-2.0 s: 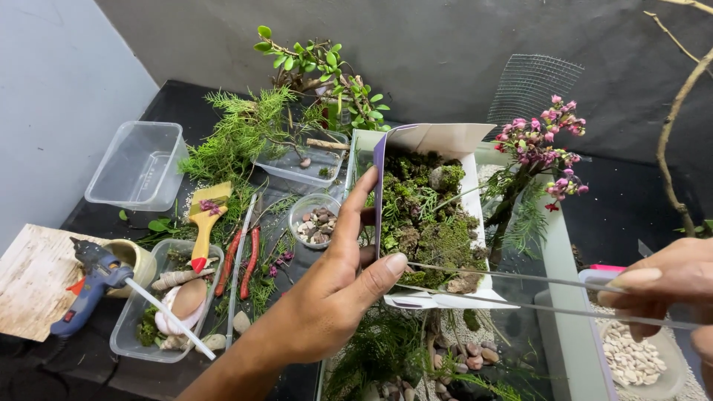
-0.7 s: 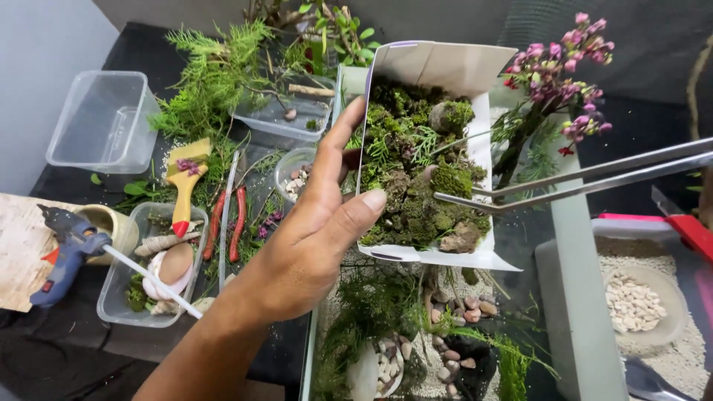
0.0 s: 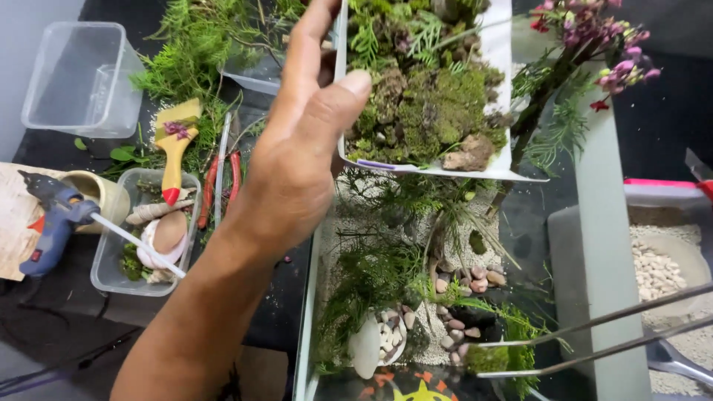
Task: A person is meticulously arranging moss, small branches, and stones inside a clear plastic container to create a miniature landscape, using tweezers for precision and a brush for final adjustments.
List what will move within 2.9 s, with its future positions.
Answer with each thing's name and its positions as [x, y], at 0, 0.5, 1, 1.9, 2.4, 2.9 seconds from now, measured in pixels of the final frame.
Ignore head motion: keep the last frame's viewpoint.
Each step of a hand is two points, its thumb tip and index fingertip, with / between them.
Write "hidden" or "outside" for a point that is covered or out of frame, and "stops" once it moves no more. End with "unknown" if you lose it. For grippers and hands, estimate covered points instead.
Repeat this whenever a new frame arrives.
white and purple paper box of moss: [429, 78] [450, 110] stops
long metal tweezers: hidden [587, 296] [515, 304] [516, 309] [497, 290] [487, 285]
left hand: [358, 78]/outside [385, 79]/[390, 6] [388, 82]/[394, 10] [390, 85]/[409, 24] [388, 85]/[397, 13] [391, 84]/[376, 4]

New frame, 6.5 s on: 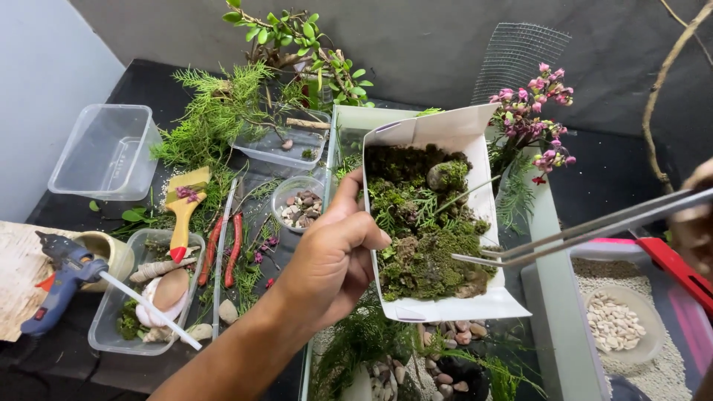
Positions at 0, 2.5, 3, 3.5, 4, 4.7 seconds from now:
white and purple paper box of moss: [432, 217] [502, 150] [561, 135] [601, 171] [577, 249] [561, 257]
long metal tweezers: hidden [627, 210] [670, 214] outside [694, 186] [689, 188]
left hand: [383, 239]/[380, 165] [449, 93]/[455, 76] [504, 98]/[514, 88] [547, 132]/[556, 122] [555, 186]/[584, 181] [554, 192]/[554, 187]

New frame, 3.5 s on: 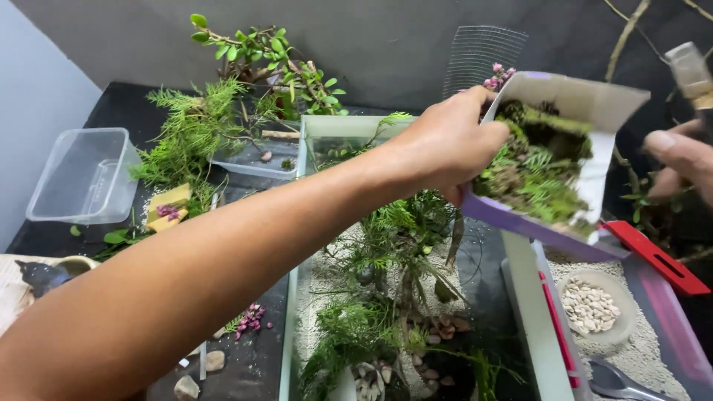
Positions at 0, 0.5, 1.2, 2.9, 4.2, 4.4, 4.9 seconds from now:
white and purple paper box of moss: [548, 162] [542, 238] [527, 247] [605, 200] [536, 168] [549, 160] [574, 133]
long metal tweezers: [700, 95] [614, 171] [611, 171] outside [574, 275] stops
left hand: [493, 128]/[506, 117] [510, 178]/[540, 172] [507, 185]/[512, 179] [570, 167]/[545, 137] [452, 135]/[466, 124] [471, 125]/[479, 121] [518, 84]/[486, 80]
right hand: [642, 134]/[639, 141] [599, 196]/[593, 194] [589, 207]/[585, 211] [670, 202]/[668, 196] [654, 181]/[629, 178] [637, 135]/[610, 121] [626, 138]/[608, 123]

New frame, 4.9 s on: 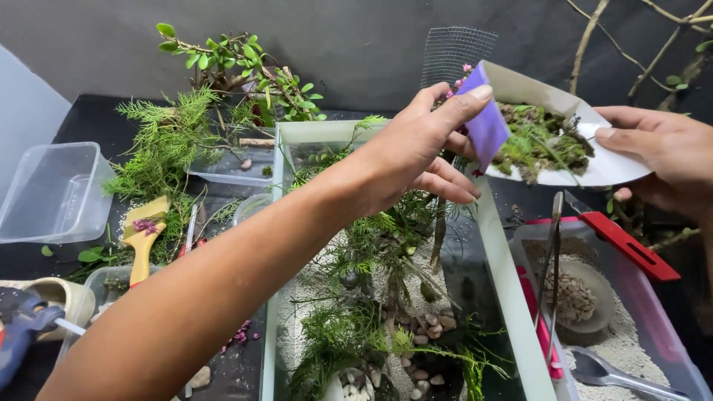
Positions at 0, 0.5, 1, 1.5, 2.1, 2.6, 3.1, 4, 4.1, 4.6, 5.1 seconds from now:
white and purple paper box of moss: [546, 131] [586, 148] [544, 159] [531, 155] [527, 151] [530, 161] [506, 189] stops
left hand: [483, 90]/[457, 83] [400, 71]/[398, 68] [287, 73]/[325, 75] [257, 85]/[304, 89] [259, 96]/[310, 100] [258, 101]/[309, 109] [257, 101]/[315, 112] [158, 235]/[163, 211] [135, 266]/[138, 241] [105, 328]/[75, 364] [101, 331]/[82, 371]
right hand: [596, 134]/[579, 120] [644, 156]/[635, 138] [591, 165]/[584, 153] [573, 163]/[568, 151] [567, 173]/[561, 168] [571, 180]/[568, 182] [551, 169]/[548, 195] [452, 248]/[434, 214] [422, 284]/[405, 246] [409, 306]/[389, 277] [418, 310]/[398, 282]

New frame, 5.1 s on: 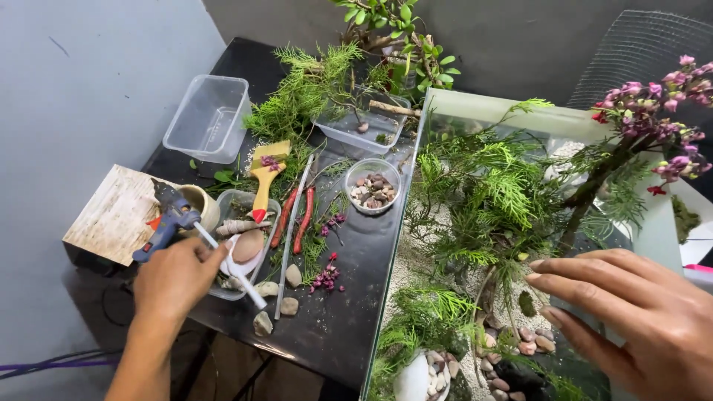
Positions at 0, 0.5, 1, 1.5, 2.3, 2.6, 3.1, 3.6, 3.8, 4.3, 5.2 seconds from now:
clear plastic tub of shells and moss: [236, 245] [236, 245] [236, 245] [230, 244] [275, 254] stops
rough grey stone: [263, 324] [263, 324] [263, 324] [263, 324] hidden hidden [262, 319] [301, 313] [319, 310] hidden hidden
pale oblong stone: [267, 288] [267, 288] [267, 288] [267, 288] [267, 288] [267, 288] [267, 288] [314, 302] [329, 299] hidden hidden
squarish brown-grey stone: [289, 305] [289, 305] [289, 305] [289, 305] [289, 305] [289, 305] [289, 305] [289, 305] [345, 295] [366, 283] [378, 275]
smooth oval grey stone: [293, 275] [293, 275] [293, 275] [293, 275] [293, 275] [293, 275] [293, 275] [293, 275] [293, 275] [360, 267] [366, 264]
left hand: [225, 241]/[204, 269] [158, 246]/[144, 210] [160, 239]/[150, 206] [264, 262]/[252, 260] [299, 269]/[305, 266] [297, 293]/[285, 287] [262, 338]/[269, 337] [282, 357]/[308, 320] [302, 343]/[324, 311] [351, 305]/[347, 277] [341, 297]/[350, 270]
right hand: [547, 317]/[528, 282] [566, 320]/[546, 283] [573, 323]/[552, 285] [572, 332]/[550, 290] [569, 337]/[550, 296] [570, 336]/[551, 294] [572, 333]/[549, 295] [571, 335]/[548, 293] [570, 335]/[549, 293] [585, 322]/[565, 288] [607, 318]/[584, 290]

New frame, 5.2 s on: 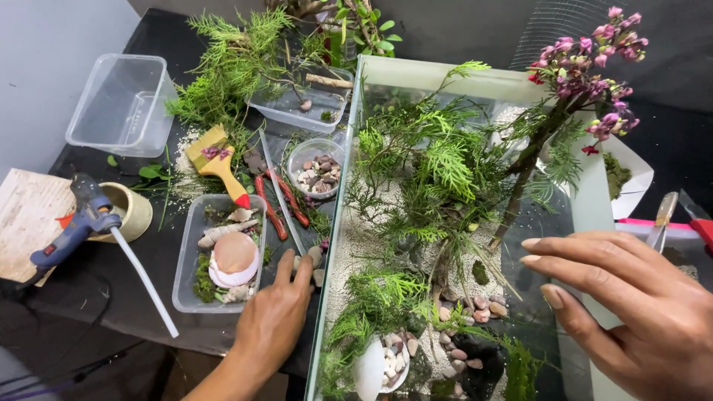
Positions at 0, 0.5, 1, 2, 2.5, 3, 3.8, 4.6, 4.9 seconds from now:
long spiral seashell: [223, 233] [223, 233] [223, 233] [240, 227] [238, 225] [210, 231] [225, 102] [154, 102] [122, 102]
yellow paintbrush with red tip: [219, 164] [219, 164] [219, 164] [219, 164] [219, 164] [219, 164] [219, 164] [211, 164] [175, 143]
small sprig of pink buds: [216, 151] [216, 151] [216, 151] [216, 151] [216, 151] [216, 151] hidden [216, 140] [231, 150]
left hand: [296, 291]/[304, 262] [277, 304]/[292, 274] [262, 266]/[264, 249] [231, 225]/[225, 216] [214, 236]/[227, 212] [214, 248]/[212, 225] [254, 110]/[252, 112] [209, 186]/[231, 156] [151, 131]/[181, 129]
right hand: [548, 290]/[527, 263] [544, 292]/[522, 261] [546, 290]/[526, 258] [547, 285]/[526, 257] [594, 276]/[571, 246] outside [625, 214]/[617, 192] [596, 231]/[591, 203] [598, 228]/[589, 199]

